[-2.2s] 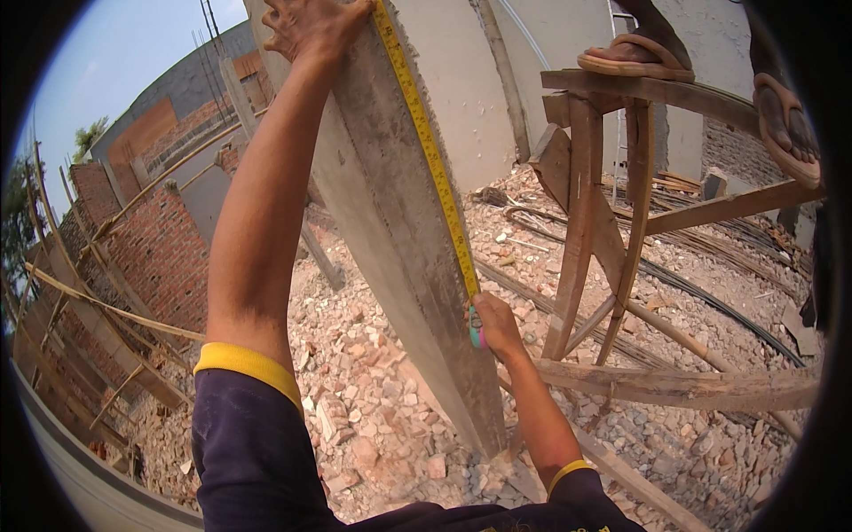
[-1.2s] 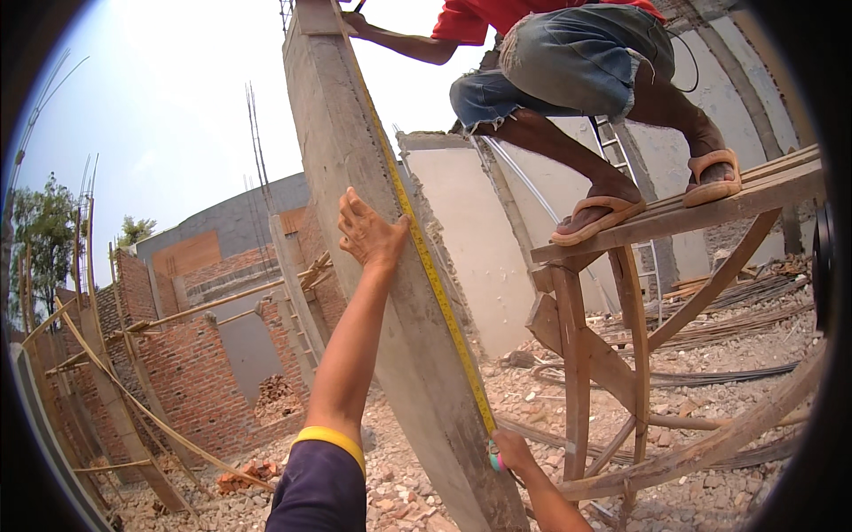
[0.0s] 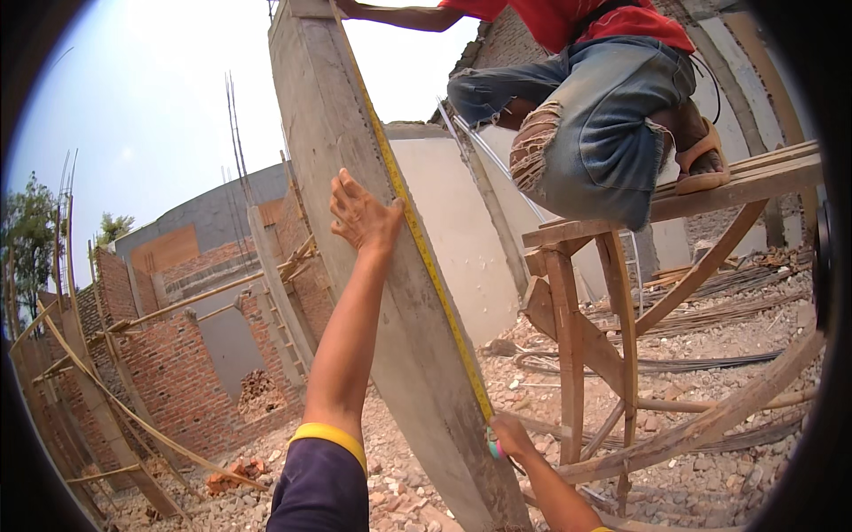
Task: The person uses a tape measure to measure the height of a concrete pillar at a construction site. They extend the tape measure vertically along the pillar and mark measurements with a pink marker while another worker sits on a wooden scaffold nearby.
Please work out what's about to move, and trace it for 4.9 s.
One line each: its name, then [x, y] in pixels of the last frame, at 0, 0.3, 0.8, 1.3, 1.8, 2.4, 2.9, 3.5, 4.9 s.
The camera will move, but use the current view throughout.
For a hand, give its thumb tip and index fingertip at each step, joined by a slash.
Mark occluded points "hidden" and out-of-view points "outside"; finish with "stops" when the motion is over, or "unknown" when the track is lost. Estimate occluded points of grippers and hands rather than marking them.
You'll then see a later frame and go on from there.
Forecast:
pink and teal tape measure with yellow blade: [495, 446] [495, 441] [496, 442] [496, 442] [495, 441] [495, 437] [495, 439] [507, 450] [501, 466]
left hand: [399, 202]/[344, 172] [399, 195]/[344, 165] [399, 194]/[344, 166] [398, 195]/[342, 167] [400, 193]/[344, 163] [397, 190]/[341, 160] [399, 191]/[340, 161] [418, 179]/[381, 166] [416, 185]/[421, 177]
right hand: [493, 419]/[487, 429] [492, 414]/[487, 425] [491, 414]/[487, 424] [491, 413]/[488, 422] [493, 415]/[491, 425] [496, 415]/[493, 425] [496, 418]/[491, 427] [509, 417]/[502, 426] [498, 437]/[498, 445]

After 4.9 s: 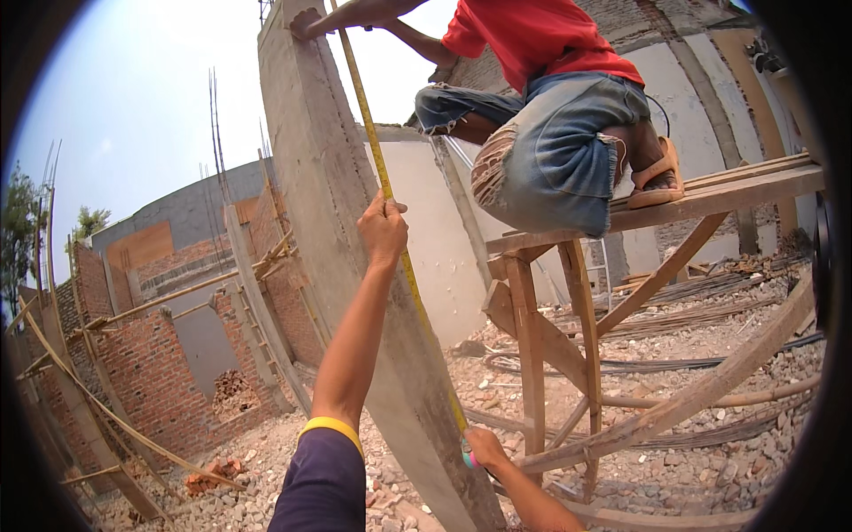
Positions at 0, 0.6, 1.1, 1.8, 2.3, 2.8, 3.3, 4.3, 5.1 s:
pink and teal tape measure with yellow blade: [469, 456] [503, 529] outside outside outside outside outside outside hidden
left hand: [390, 202]/[395, 194] [439, 361]/[436, 344] [480, 508]/[483, 502] outside outside outside outside outside outside
right hand: [466, 432]/[466, 441] [501, 531]/[499, 531] outside outside outside outside outside outside unknown

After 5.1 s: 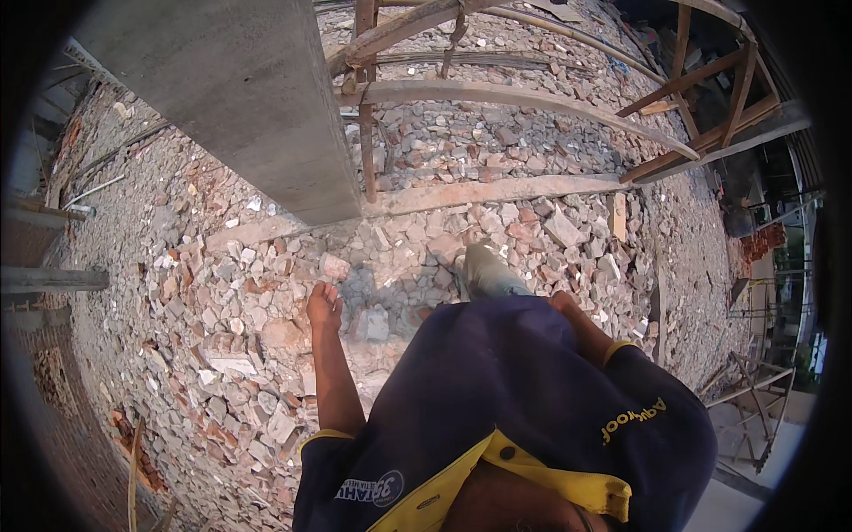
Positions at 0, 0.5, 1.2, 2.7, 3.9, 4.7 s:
pink and teal tape measure with yellow blade: [532, 324] [571, 340] [567, 301] [521, 265] [619, 278] [681, 227]
left hand: [318, 283]/[322, 280] [328, 231]/[330, 231] [384, 295]/[387, 289] [517, 216]/[508, 207] [602, 282]/[592, 276] [663, 231]/[653, 234]
right hand: [540, 299]/[553, 305] [565, 326]/[567, 338] [561, 296]/[566, 301] [523, 267]/[512, 266] [705, 381]/[704, 376] [760, 268]/[754, 264]

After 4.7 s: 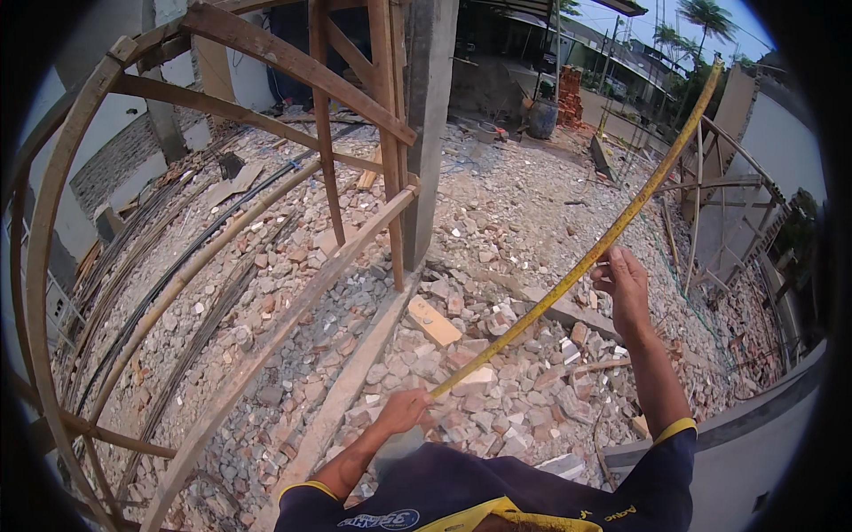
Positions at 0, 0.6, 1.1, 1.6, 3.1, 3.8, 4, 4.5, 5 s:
pink and teal tape measure with yellow blade: [423, 404] [400, 192] [392, 118] [382, 89] [415, 15] [425, 38] [430, 30] [431, 15] [424, 21]
left hand: [428, 398]/[426, 406] [403, 165]/[409, 182] [387, 79]/[398, 94] [378, 50]/[389, 62] outside [425, 17]/[430, 25] [431, 10]/[437, 17] outside outside/[429, 1]
right hand: [615, 249]/[598, 249] [412, 112]/[413, 121] outside outside outside outside outside outside outside

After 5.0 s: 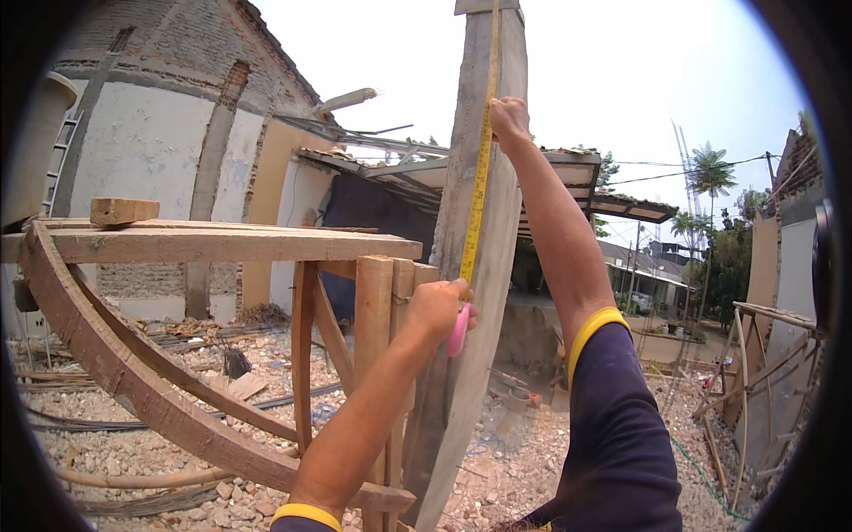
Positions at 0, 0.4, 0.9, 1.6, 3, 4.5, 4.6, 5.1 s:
pink and teal tape measure with yellow blade: [458, 329] [460, 321] [465, 322] [465, 354] [445, 413] [445, 409] [446, 408] [452, 392]
left hand: [462, 280]/[471, 296] [464, 275]/[473, 292] [467, 281]/[475, 293] [469, 318]/[475, 330] [451, 383]/[456, 391] [449, 383]/[453, 391] [448, 382]/[451, 390] [450, 378]/[445, 383]
right hand: [492, 101]/[487, 112] [495, 97]/[491, 110] [495, 100]/[493, 112] [500, 113]/[498, 123] [501, 121]/[497, 130] [496, 112]/[493, 119] stops

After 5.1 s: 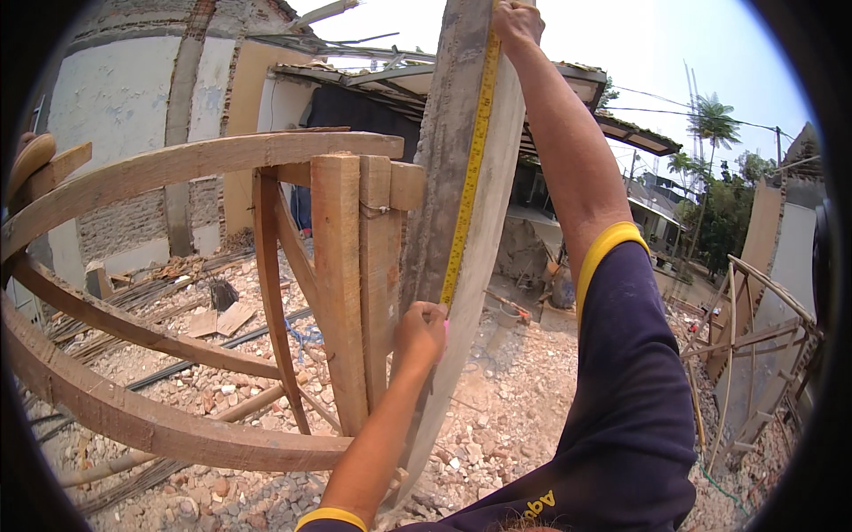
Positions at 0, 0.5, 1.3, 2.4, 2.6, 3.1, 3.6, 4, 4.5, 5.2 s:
right hand: outside/[500, 7] outside/[504, 4] [491, 49]/[494, 55] [464, 136]/[505, 113] [460, 133]/[502, 114] [478, 136]/[488, 134] [482, 133]/[488, 135] stops

